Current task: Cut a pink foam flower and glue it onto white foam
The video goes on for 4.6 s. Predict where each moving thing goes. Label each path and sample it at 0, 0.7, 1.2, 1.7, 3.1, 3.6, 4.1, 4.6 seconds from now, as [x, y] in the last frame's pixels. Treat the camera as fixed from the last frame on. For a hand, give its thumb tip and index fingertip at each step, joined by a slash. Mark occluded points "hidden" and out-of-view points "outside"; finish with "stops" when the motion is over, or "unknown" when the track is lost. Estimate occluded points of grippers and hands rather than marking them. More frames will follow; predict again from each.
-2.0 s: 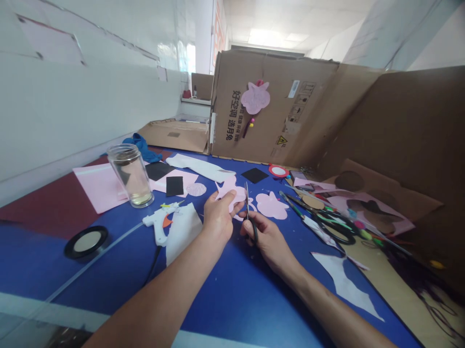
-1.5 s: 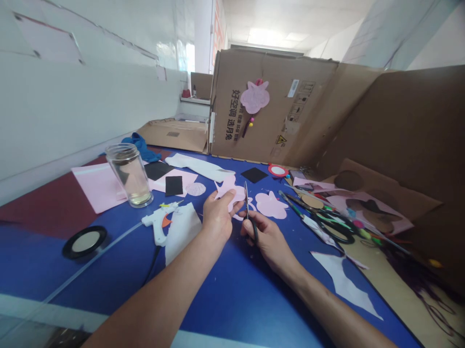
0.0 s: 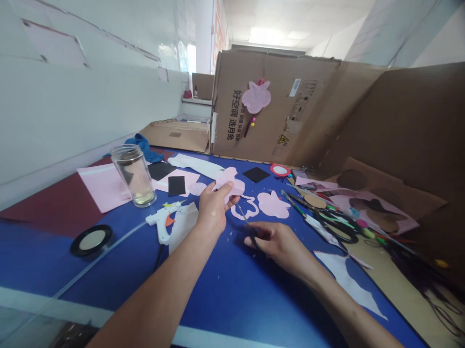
black-handled scissors: [248, 228] [247, 254] [254, 257] stops
pink foam flower cutout: [230, 184] [249, 195] [253, 203] [243, 194] [262, 207] stops
left hand: [234, 183]/[225, 178] [254, 201]/[249, 196] [261, 212]/[249, 210] [252, 201]/[238, 194] [256, 213]/[255, 217] [247, 195]/[246, 201] [128, 168]/[101, 158] [150, 172]/[137, 168]
right hand: [245, 239]/[244, 234] [256, 253]/[248, 242] [252, 215]/[255, 226] [238, 234]/[240, 234] [266, 209]/[269, 217] stops

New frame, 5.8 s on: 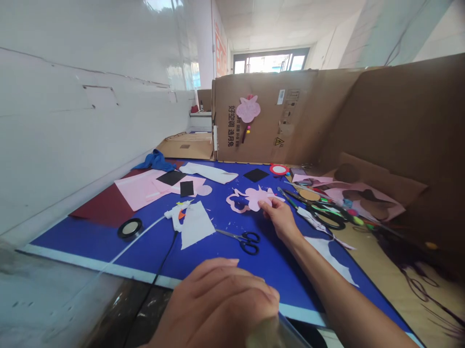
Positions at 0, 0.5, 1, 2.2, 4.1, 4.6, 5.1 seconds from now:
glass jar of tea: [280, 334] [255, 300] [247, 286] [164, 237] [161, 181] stops
left hand: [252, 318]/[285, 310] [228, 324]/[259, 291] [208, 301]/[237, 287] [187, 245]/[175, 206] [264, 228]/[242, 264] [258, 197]/[251, 196] [257, 199]/[253, 198]

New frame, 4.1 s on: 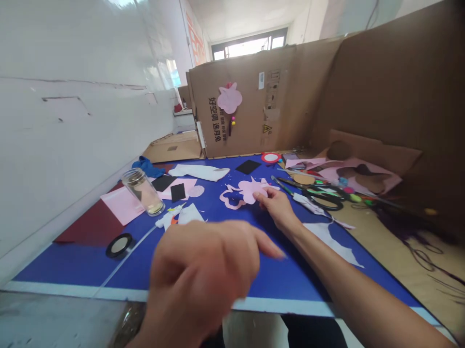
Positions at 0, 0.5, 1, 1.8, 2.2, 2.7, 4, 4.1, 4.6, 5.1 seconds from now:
pink foam flower cutout: [251, 190] [247, 190] [247, 194] [252, 197] [250, 196] [247, 197] [239, 186] [239, 186] [250, 186] [245, 192]
left hand: [238, 239]/[224, 279] [249, 191]/[242, 191] [248, 193]/[245, 193] [252, 196]/[251, 196] [251, 195]/[248, 196] [249, 194]/[245, 195] [236, 189]/[237, 190] [235, 188]/[238, 190] [237, 196]/[246, 189] [250, 197]/[246, 194]
right hand: [253, 192]/[257, 197] [249, 193]/[253, 196] [246, 195]/[249, 196] [263, 180]/[257, 189] [260, 181]/[256, 191] [247, 196]/[254, 197] [252, 188]/[255, 191] [255, 184]/[253, 192] [254, 188]/[258, 195] [251, 193]/[255, 199]

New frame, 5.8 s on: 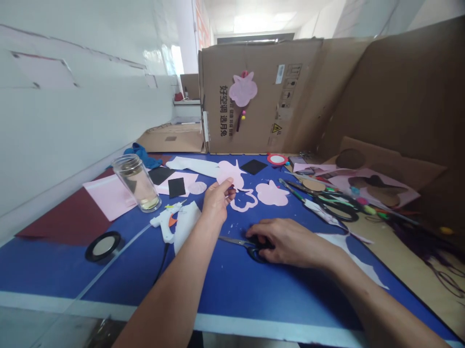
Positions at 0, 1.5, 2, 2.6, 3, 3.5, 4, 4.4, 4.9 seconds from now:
black-handled scissors: [248, 245] [250, 236] [262, 203] [253, 206] [254, 204] [257, 206] [256, 202] stops
pink foam flower cutout: [230, 175] [219, 170] [241, 177] [236, 173] [232, 173] [228, 174] [230, 176] stops
left hand: [232, 178]/[228, 181] [221, 174]/[216, 176] [245, 181]/[239, 184] [240, 178]/[235, 183] [234, 177]/[230, 181] [230, 178]/[227, 177] [235, 180]/[230, 179] stops
right hand: [265, 252]/[246, 240] [254, 247]/[257, 240] [262, 213]/[264, 209] [261, 201]/[253, 209] [260, 210]/[252, 206] [249, 215]/[252, 207] stops

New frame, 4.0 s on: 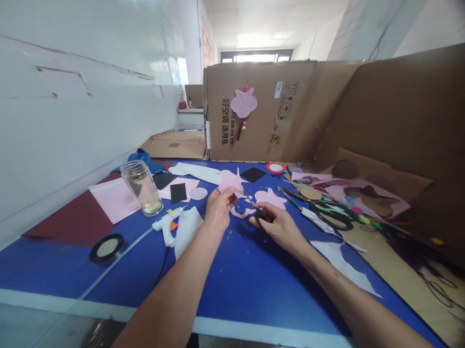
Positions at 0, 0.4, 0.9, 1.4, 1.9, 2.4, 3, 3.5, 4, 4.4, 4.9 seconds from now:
black-handled scissors: [255, 209] [255, 208] [254, 209] [255, 209] [255, 210] [255, 208] [255, 209] [254, 223] [254, 231] [251, 237] [254, 237]
pink foam flower cutout: [231, 183] [232, 184] [232, 184] [231, 184] [231, 184] [231, 184] [231, 185] [218, 178] [228, 181] [237, 183] [267, 208]
left hand: [235, 187]/[230, 185] [237, 188]/[231, 186] [237, 187]/[231, 186] [236, 187]/[231, 186] [236, 188]/[232, 186] [235, 188]/[231, 187] [234, 188]/[231, 186] [221, 182]/[215, 182] [233, 186]/[228, 185] [240, 189]/[233, 181] [262, 211]/[263, 201]
right hand: [249, 218]/[251, 211] [248, 218]/[251, 210] [248, 218]/[250, 211] [248, 218]/[250, 211] [248, 219]/[250, 211] [248, 219]/[250, 211] [248, 219]/[249, 212] [256, 229]/[250, 219] [259, 242]/[248, 232] [256, 235]/[247, 225] [268, 207]/[266, 198]

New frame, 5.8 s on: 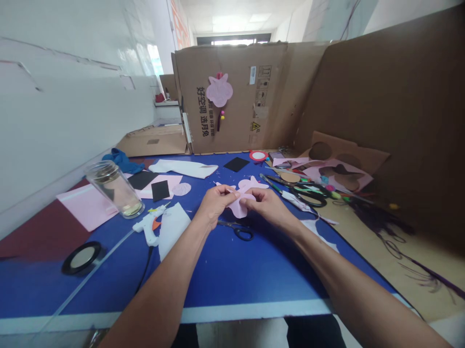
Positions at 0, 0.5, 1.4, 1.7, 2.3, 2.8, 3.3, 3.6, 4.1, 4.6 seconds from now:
black-handled scissors: [235, 226] [235, 226] [235, 226] [235, 226] [235, 226] [235, 226] [235, 226] [235, 226] [234, 225] [241, 206]
pink foam flower cutout: [238, 202] [236, 202] [237, 193] [238, 194] [237, 192] [234, 197] [233, 196] [225, 188] [221, 186] [218, 183]
left hand: [243, 193]/[237, 194] [241, 191]/[236, 194] [240, 192]/[235, 194] [240, 192]/[235, 194] [240, 190]/[235, 194] [232, 178]/[230, 188] [236, 193]/[230, 191] [224, 184]/[219, 185] [220, 181]/[218, 183] [218, 178]/[213, 180]
right hand: [242, 201]/[245, 206] [240, 201]/[246, 206] [253, 181]/[248, 197] [241, 195]/[248, 203] [243, 191]/[247, 199] [244, 191]/[248, 201] [243, 194]/[246, 202] [237, 222]/[236, 219] [244, 230]/[234, 222] [246, 215]/[239, 205]

